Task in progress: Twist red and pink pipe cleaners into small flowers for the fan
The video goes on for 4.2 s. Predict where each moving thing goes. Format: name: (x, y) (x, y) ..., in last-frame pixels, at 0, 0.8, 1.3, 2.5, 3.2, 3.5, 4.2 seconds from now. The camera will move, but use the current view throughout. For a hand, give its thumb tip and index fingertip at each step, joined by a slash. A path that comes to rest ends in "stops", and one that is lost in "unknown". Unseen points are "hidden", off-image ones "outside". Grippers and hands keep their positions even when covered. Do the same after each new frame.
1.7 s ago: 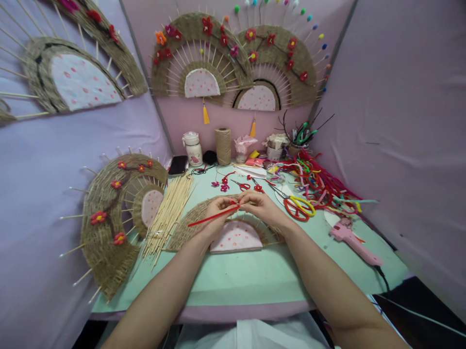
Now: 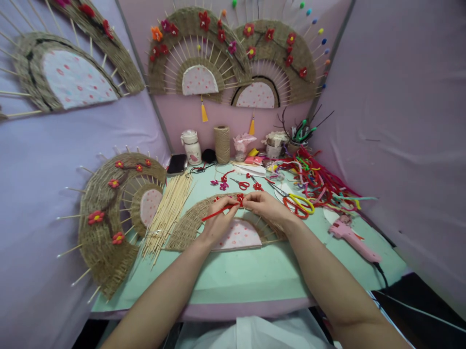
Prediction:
left hand: (239, 205)/(241, 206) (236, 207)/(233, 207) (238, 205)/(238, 204) (234, 200)/(235, 201) (233, 202)/(232, 202) (234, 208)/(230, 210) (234, 209)/(236, 208)
right hand: (242, 203)/(243, 208) (240, 207)/(235, 207) (239, 204)/(241, 207) (243, 203)/(245, 206) (240, 209)/(240, 211) (235, 216)/(234, 219) (242, 208)/(242, 211)

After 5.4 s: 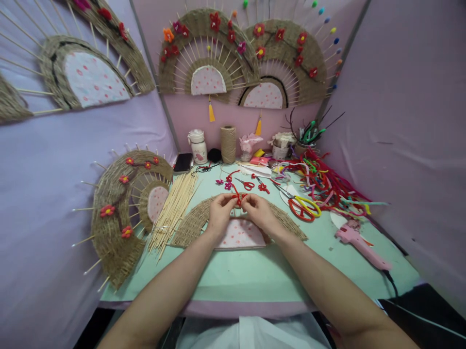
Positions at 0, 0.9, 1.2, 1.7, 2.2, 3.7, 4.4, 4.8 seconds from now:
right hand: (243, 202)/(244, 206) (243, 204)/(238, 204) (240, 201)/(238, 200) (243, 203)/(240, 204) (244, 200)/(241, 203) (244, 201)/(240, 202) (246, 198)/(243, 195) (244, 201)/(241, 202)

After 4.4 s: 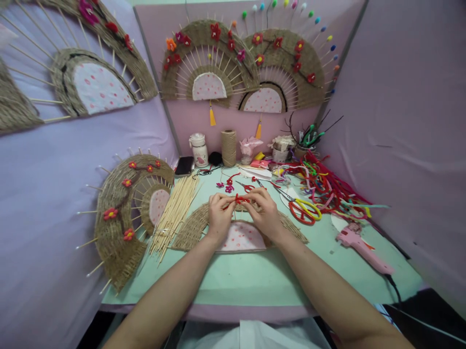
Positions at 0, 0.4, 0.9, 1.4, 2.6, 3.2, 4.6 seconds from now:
left hand: (235, 201)/(237, 200) (238, 203)/(241, 203) (239, 204)/(241, 204) (242, 207)/(246, 207) (244, 210)/(248, 210) (241, 205)/(245, 202) (243, 205)/(245, 211)
right hand: (246, 201)/(243, 198) (244, 203)/(241, 205) (255, 194)/(249, 190) (246, 204)/(243, 203) (248, 207)/(250, 212) (246, 203)/(242, 204) (247, 202)/(246, 205)

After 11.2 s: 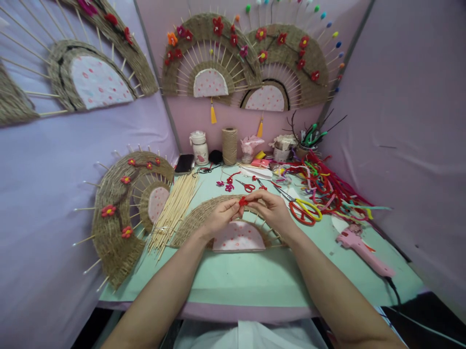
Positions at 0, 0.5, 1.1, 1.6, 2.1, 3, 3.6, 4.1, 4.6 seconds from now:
left hand: (240, 203)/(241, 214) (241, 201)/(244, 209) (242, 201)/(242, 212) (243, 205)/(242, 215) (245, 205)/(246, 202) (243, 205)/(243, 206) stops

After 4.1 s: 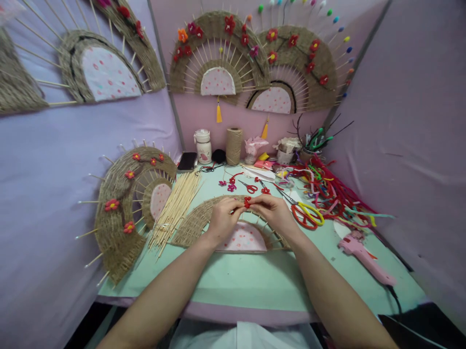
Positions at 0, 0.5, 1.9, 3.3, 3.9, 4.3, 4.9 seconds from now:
red pipe cleaner: (248, 203) (248, 203) (244, 206) (247, 201) (238, 192) (240, 191) (249, 208)
left hand: (246, 208)/(249, 209) (246, 205)/(248, 210) (249, 212)/(249, 217) (245, 205)/(250, 203) (239, 197)/(238, 193) (244, 182)/(237, 182) (252, 204)/(243, 192)

